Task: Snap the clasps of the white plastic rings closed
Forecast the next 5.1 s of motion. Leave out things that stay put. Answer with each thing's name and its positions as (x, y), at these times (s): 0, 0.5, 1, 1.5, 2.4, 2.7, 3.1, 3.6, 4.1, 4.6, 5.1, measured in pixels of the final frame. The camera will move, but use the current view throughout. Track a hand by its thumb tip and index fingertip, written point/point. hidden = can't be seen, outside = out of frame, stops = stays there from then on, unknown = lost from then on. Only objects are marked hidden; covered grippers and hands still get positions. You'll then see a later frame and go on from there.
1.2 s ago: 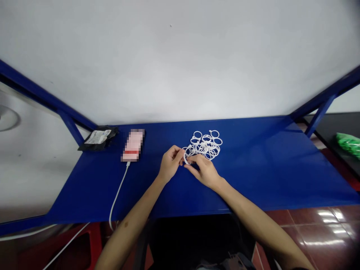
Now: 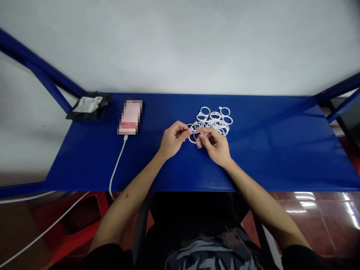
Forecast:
white plastic clasp ring: hidden hidden hidden hidden hidden (167, 138) (172, 136) (184, 144) (186, 150) (186, 149) hidden
left hand: (192, 130)/(187, 132) (191, 130)/(192, 129) (194, 136)/(193, 135) (193, 132)/(192, 131) (176, 140)/(176, 139) (176, 137)/(176, 134) (173, 135)/(171, 133) (181, 138)/(175, 140) (184, 144)/(178, 144) (186, 143)/(181, 142) (177, 137)/(176, 132)
right hand: (201, 136)/(197, 130) (200, 135)/(196, 131) (197, 139)/(194, 138) (200, 133)/(198, 132) (213, 124)/(209, 123) (214, 124)/(210, 123) (217, 124)/(214, 119) (186, 148)/(184, 142) (188, 146)/(186, 145) (189, 145)/(185, 146) (218, 121)/(217, 116)

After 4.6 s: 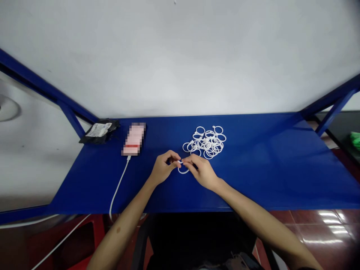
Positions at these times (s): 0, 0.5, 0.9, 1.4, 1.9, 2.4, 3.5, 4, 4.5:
left hand: (183, 162)/(179, 161) (176, 156)/(175, 151) (176, 156)/(176, 151) (177, 155)/(176, 151) (177, 156)/(176, 151) (176, 155)/(176, 151) (176, 156)/(175, 151) (176, 155)/(175, 151) (180, 155)/(178, 147)
right hand: (186, 163)/(183, 164) (212, 139)/(211, 135) (216, 137)/(215, 135) (196, 145)/(201, 132) (195, 146)/(204, 130) (189, 144)/(197, 126) (221, 135)/(220, 129) (218, 136)/(218, 131) (214, 137)/(213, 132)

